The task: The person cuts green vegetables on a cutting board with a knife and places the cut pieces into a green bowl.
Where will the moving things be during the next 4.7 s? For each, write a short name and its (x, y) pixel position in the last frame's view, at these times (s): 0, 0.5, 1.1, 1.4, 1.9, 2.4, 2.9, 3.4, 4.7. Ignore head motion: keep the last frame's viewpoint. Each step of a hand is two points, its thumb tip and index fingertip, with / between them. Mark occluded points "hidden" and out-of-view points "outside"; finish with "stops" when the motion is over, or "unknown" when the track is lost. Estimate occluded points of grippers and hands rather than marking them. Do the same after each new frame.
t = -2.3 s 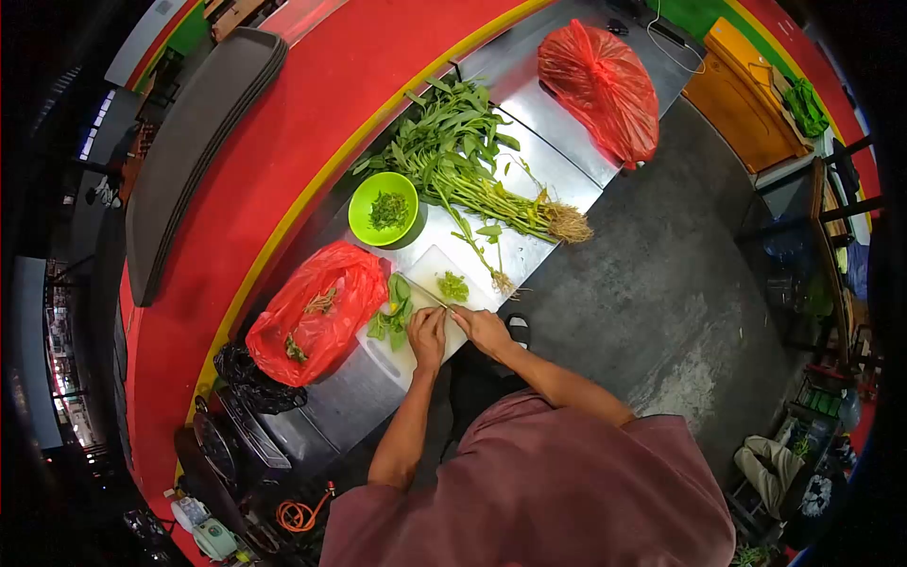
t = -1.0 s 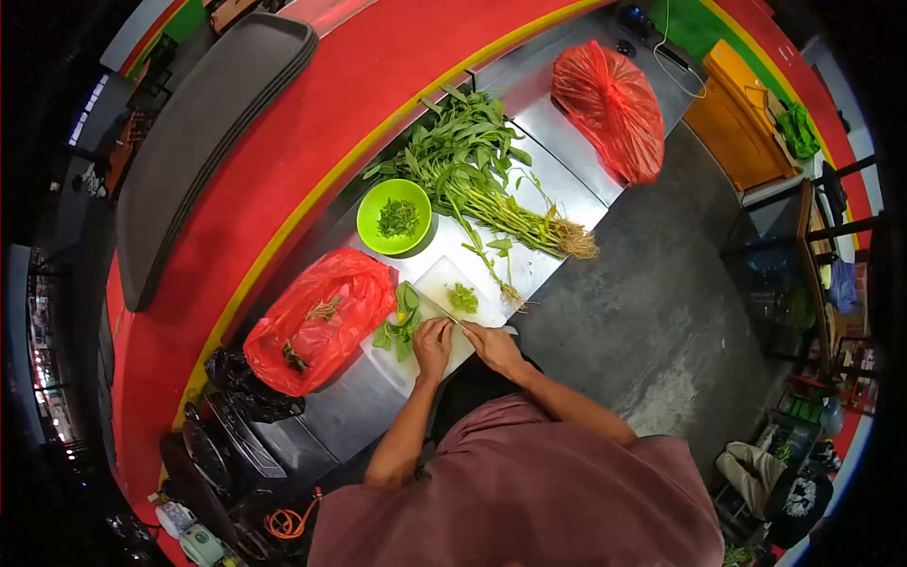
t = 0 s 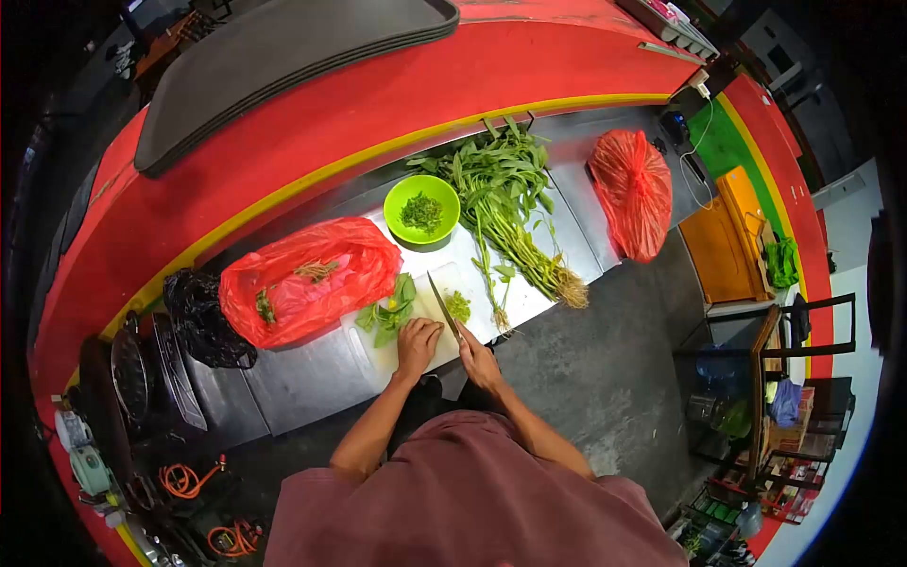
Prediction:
kitchen knife: (444, 308) (457, 306) (451, 306) (447, 312) (449, 327) (444, 320) stops
right hand: (462, 338)/(458, 317) (467, 339)/(466, 310) (462, 345)/(458, 315) (456, 342)/(457, 322) (462, 354)/(460, 335) (458, 344)/(455, 326) stops

